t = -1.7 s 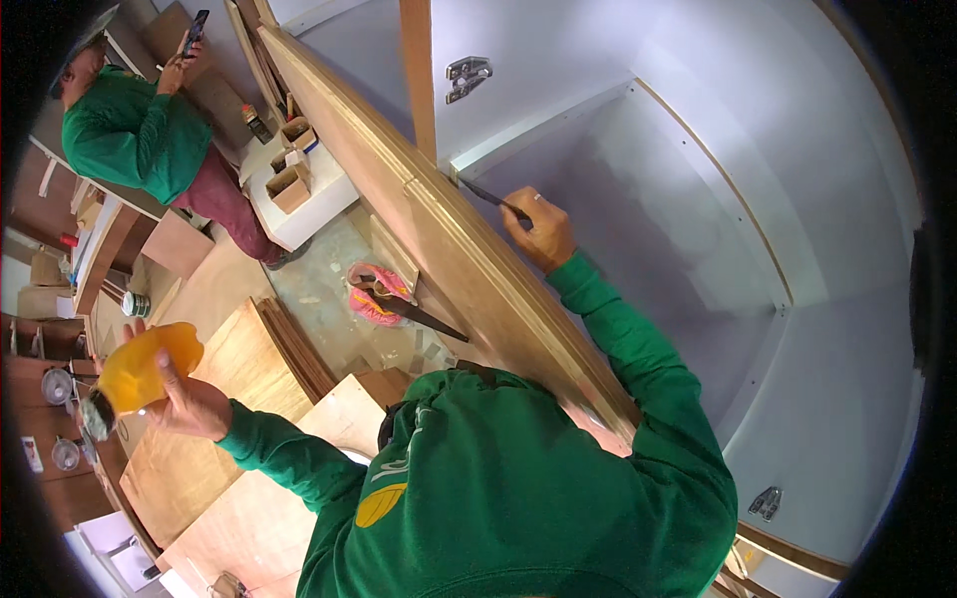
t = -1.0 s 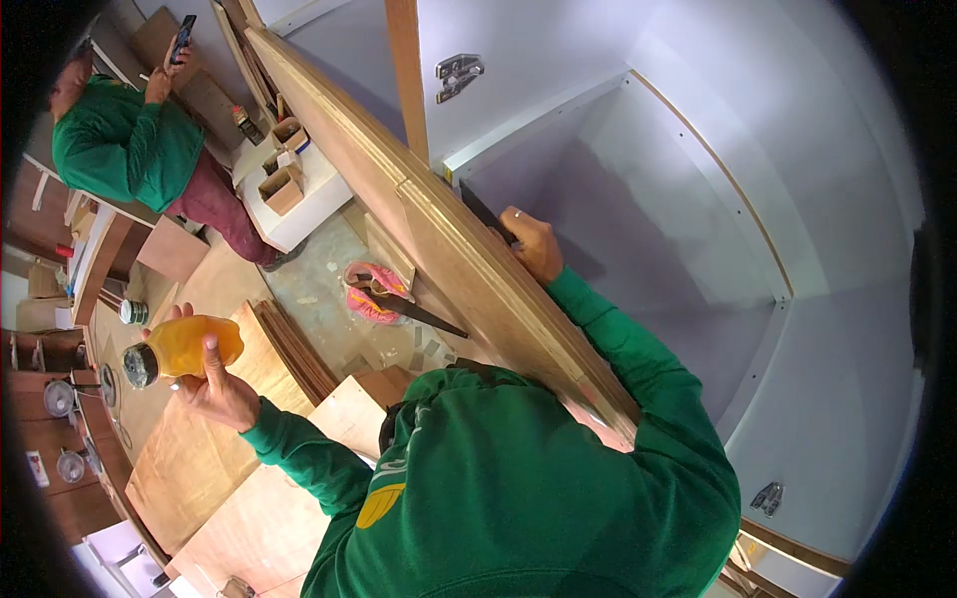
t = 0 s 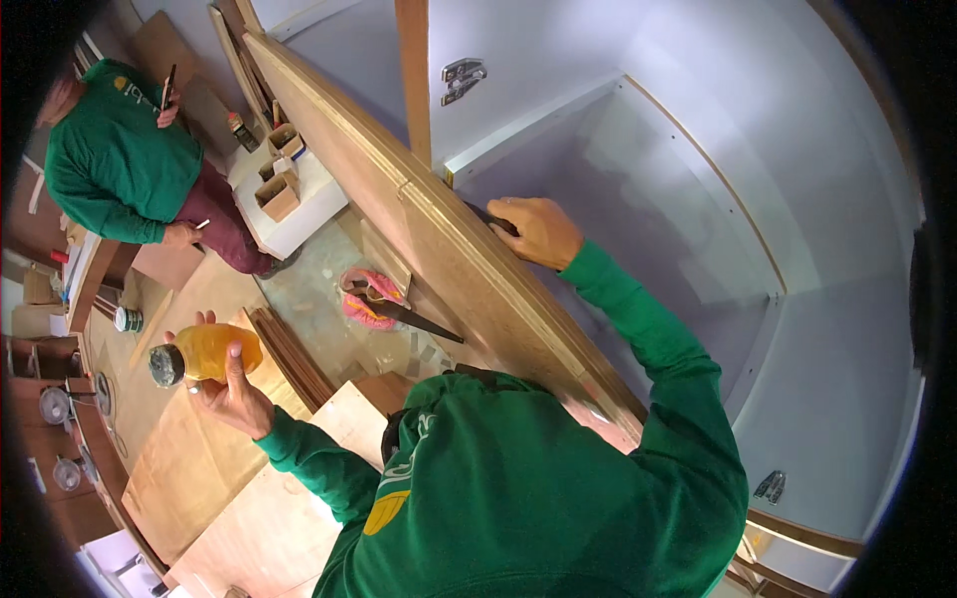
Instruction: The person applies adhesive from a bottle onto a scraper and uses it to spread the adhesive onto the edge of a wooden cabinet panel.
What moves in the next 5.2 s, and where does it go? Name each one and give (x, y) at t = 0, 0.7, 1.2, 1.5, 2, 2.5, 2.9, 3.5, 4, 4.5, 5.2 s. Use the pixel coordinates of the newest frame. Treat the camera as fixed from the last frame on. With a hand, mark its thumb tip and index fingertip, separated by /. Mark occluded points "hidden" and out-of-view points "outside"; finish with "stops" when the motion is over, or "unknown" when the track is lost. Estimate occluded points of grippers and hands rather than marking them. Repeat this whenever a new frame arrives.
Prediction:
plastic bottle of amber adhesive: (206, 353) (213, 362) (217, 361) (220, 349) (220, 349) (229, 346) (235, 329) stops
flat metal scraper: (487, 217) (482, 193) (467, 176) (459, 183) (466, 191) (463, 180) (460, 187) (465, 189) (463, 183) stops
left hand: (229, 342)/(173, 334) (230, 353)/(180, 345) (236, 350)/(186, 342) (240, 341)/(191, 330) (242, 340)/(194, 328) (250, 338)/(200, 326) (256, 323)/(206, 307) (257, 319)/(206, 305) (255, 324)/(206, 310) (258, 317)/(213, 299) (255, 323)/(208, 306)
right hand: (495, 225)/(506, 218) (494, 206)/(502, 196) (480, 184)/(485, 178) (475, 190)/(477, 185) (484, 206)/(481, 196) (477, 190)/(475, 181) (476, 198)/(474, 190) (481, 199)/(479, 190) (479, 191)/(478, 184) stops

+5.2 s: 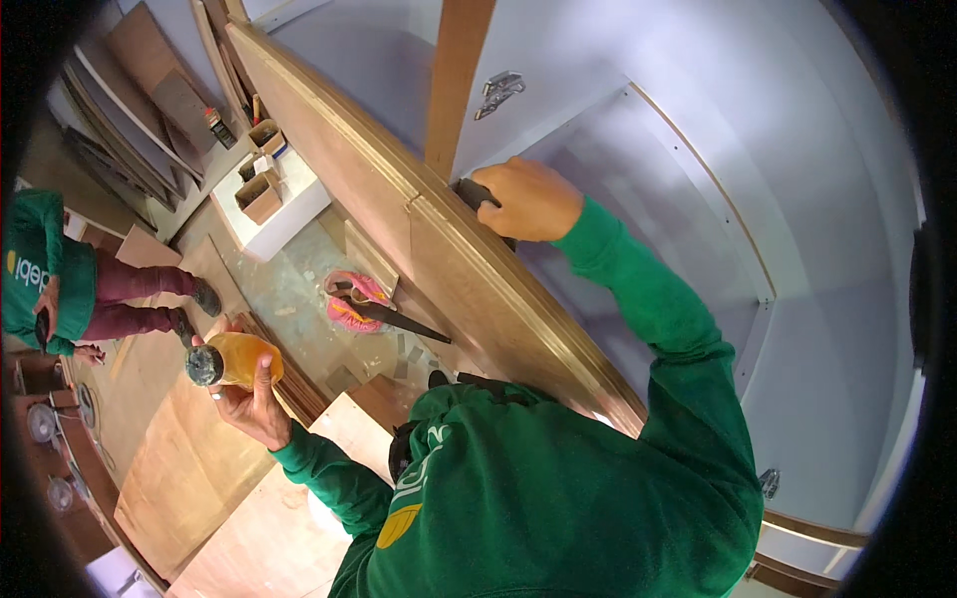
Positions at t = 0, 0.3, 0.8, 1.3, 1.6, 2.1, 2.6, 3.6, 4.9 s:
plastic bottle of amber adhesive: (236, 360) (232, 370) (236, 363) (232, 367) (239, 358) (230, 367) (241, 375) (251, 402) (256, 397)
flat metal scraper: (474, 194) (491, 187) (479, 202) (483, 189) (474, 197) (521, 191) (495, 206) (504, 192) (553, 179)
left hand: (258, 354)/(202, 337) (254, 361)/(201, 347) (260, 355)/(209, 338) (256, 359)/(207, 343) (262, 351)/(215, 333) (254, 359)/(207, 341) (269, 367)/(203, 344) (284, 394)/(210, 373) (289, 395)/(227, 370)
right hand: (492, 208)/(487, 198) (510, 202)/(511, 194) (495, 219)/(491, 212) (500, 201)/(495, 194) (491, 209)/(488, 204) (547, 208)/(540, 193) (529, 220)/(514, 210) (539, 207)/(522, 196) (587, 203)/(564, 189)

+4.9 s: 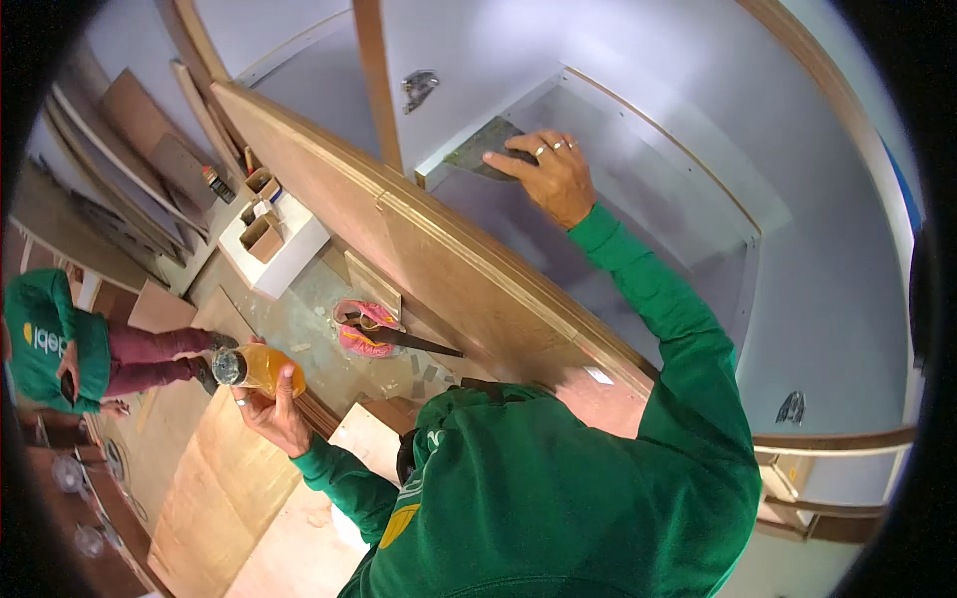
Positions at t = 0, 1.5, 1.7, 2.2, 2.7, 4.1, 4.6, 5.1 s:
plastic bottle of amber adhesive: (260, 369) (603, 243) (636, 305) (543, 507) (517, 518) hidden (527, 535) (527, 535)
flat metal scraper: (486, 151) (722, 407) (720, 459) outside outside (686, 554) (740, 392) (726, 416)
left hand: (288, 365)/(236, 348) (608, 289)/(646, 216) (629, 350)/(684, 296) (531, 512)/(561, 523) (510, 523)/(527, 530) (628, 574)/(688, 552) (729, 391)/(733, 372) (715, 411)/(717, 397)
right hand: (522, 165)/(495, 156) (705, 437)/(698, 433) (695, 475)/(688, 475) outside outside/(484, 597) (651, 535)/(650, 539) (664, 409)/(692, 417) (603, 510)/(615, 517)

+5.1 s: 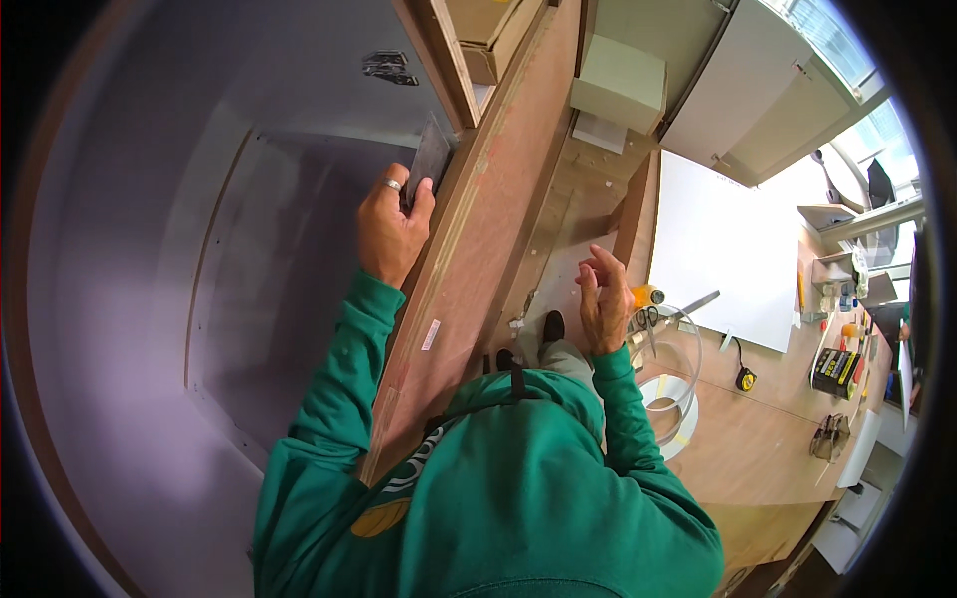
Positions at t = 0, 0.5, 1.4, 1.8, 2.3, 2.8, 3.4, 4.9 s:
flat metal scraper: (428, 161) (423, 160) (422, 168) (429, 162) (434, 172) (504, 222) (586, 287) (584, 288)
left hand: (425, 182)/(406, 188) (422, 183)/(406, 196) (416, 192)/(394, 203) (430, 182)/(408, 196) (429, 194)/(414, 200) (398, 233)/(390, 237) (553, 332)/(537, 286) (561, 282)/(561, 285)
right hand: (586, 268)/(594, 249) (565, 247)/(570, 226) (560, 221)/(558, 203) (560, 219)/(559, 203) (551, 216)/(549, 200) (525, 239)/(522, 216) (598, 312)/(571, 298) (621, 305)/(654, 297)

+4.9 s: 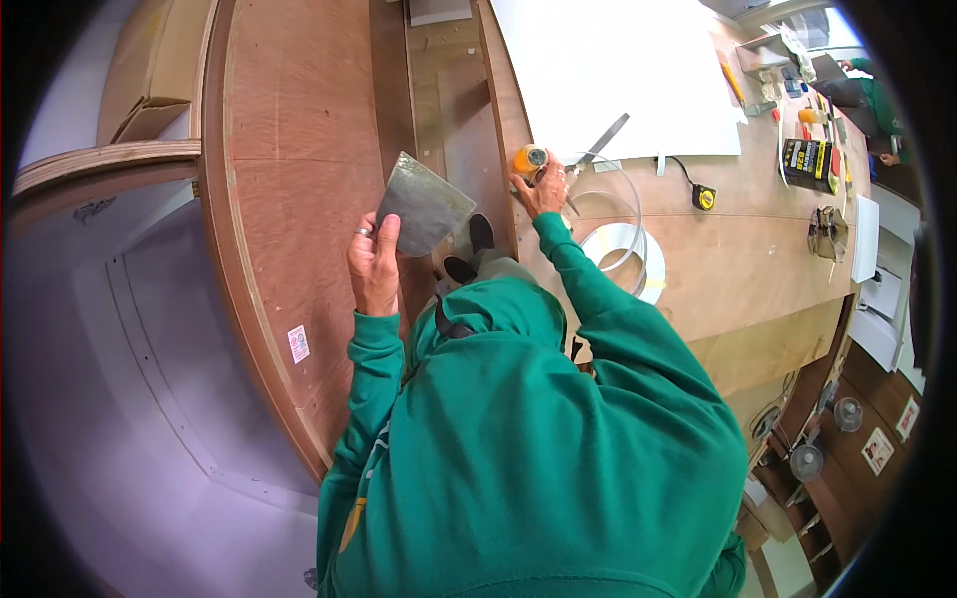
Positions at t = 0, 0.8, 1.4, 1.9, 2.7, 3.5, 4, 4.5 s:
plastic bottle of amber adhesive: (531, 161) (520, 178) (535, 179) (541, 173) (544, 166) (547, 168) (552, 174) (544, 136)
flat metal scraper: (423, 206) (436, 221) (445, 227) (448, 235) (449, 238) (453, 241) (454, 243) (433, 246)
left hand: (390, 217)/(396, 217) (409, 217)/(416, 224) (420, 219)/(424, 224) (423, 225)/(432, 223) (424, 226)/(435, 226) (428, 229)/(438, 229) (429, 227)/(442, 232) (403, 238)/(413, 237)
right hand: (515, 177)/(549, 152) (523, 204)/(527, 161) (541, 214)/(535, 165) (542, 213)/(527, 157) (547, 208)/(530, 154) (557, 205)/(541, 154) (563, 211)/(546, 156) (542, 169)/(545, 118)

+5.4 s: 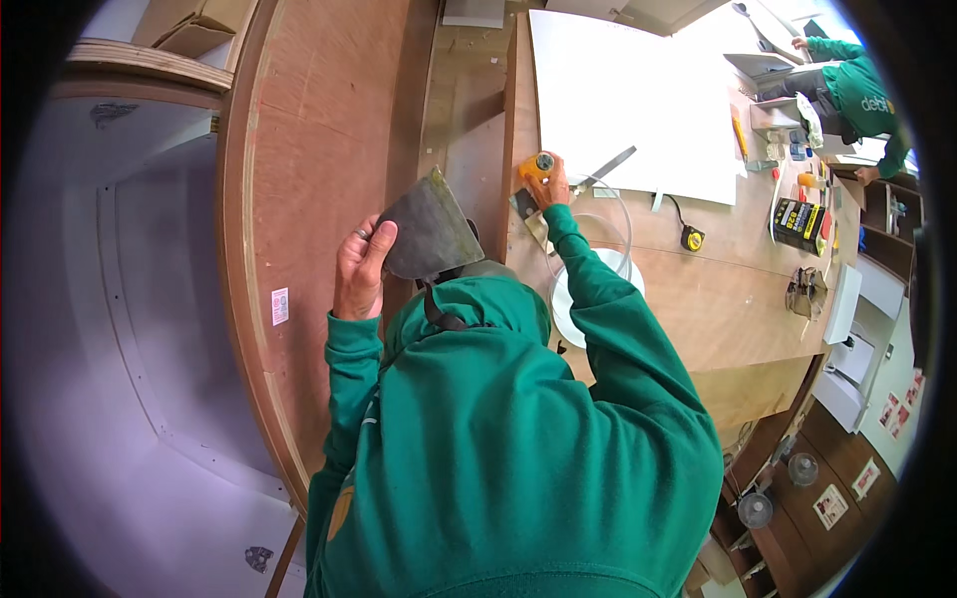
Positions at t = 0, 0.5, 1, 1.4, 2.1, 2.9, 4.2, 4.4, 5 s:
flat metal scraper: (429, 229) (424, 205) (294, 198) (188, 225) (198, 157) (195, 172) (204, 144) stops
left hand: (391, 224)/(401, 222) (384, 217)/(390, 212) (298, 283)/(242, 237) (190, 278)/(172, 262) (209, 182)/(194, 207) (206, 194)/(193, 216) (215, 164)/(211, 189) stops
right hand: (531, 177)/(545, 151) (516, 234)/(514, 206) (314, 237)/(323, 255) (208, 296)/(214, 258) (362, 229)/(366, 176) (337, 215)/(346, 157) (339, 213)/(347, 157) (345, 211)/(354, 156) (348, 208)/(354, 150)

